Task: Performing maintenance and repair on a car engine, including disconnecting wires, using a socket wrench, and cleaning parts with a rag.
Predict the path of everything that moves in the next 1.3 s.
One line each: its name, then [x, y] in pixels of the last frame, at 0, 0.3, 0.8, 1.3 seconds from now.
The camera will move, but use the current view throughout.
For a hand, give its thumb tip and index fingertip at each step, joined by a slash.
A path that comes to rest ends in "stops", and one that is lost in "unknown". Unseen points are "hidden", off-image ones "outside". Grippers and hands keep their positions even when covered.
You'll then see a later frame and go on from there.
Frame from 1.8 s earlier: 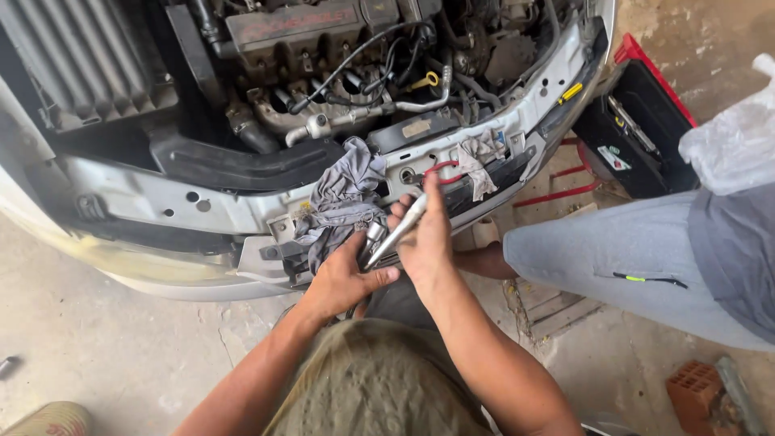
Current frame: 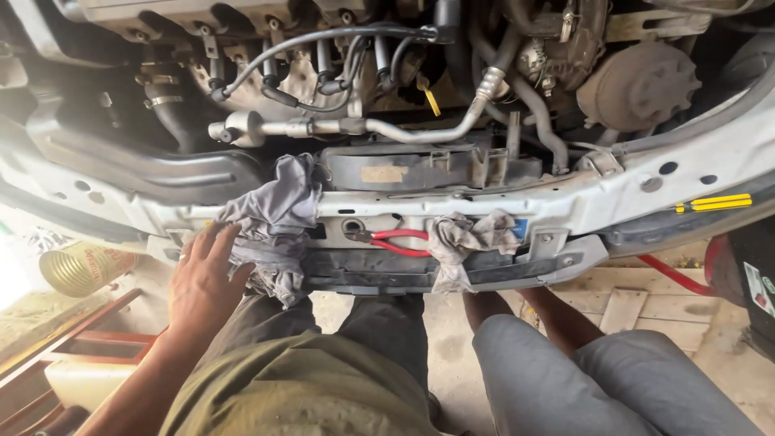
large grey rag: [274, 224] [279, 225] [243, 266] [249, 318]
left hand: [250, 269]/[237, 224] [255, 270]/[254, 252] [178, 371]/[201, 351] [62, 361]/[170, 294]
right hand: [762, 211]/outside [605, 259]/[634, 233] [271, 290]/[262, 264] [191, 374]/[198, 341]

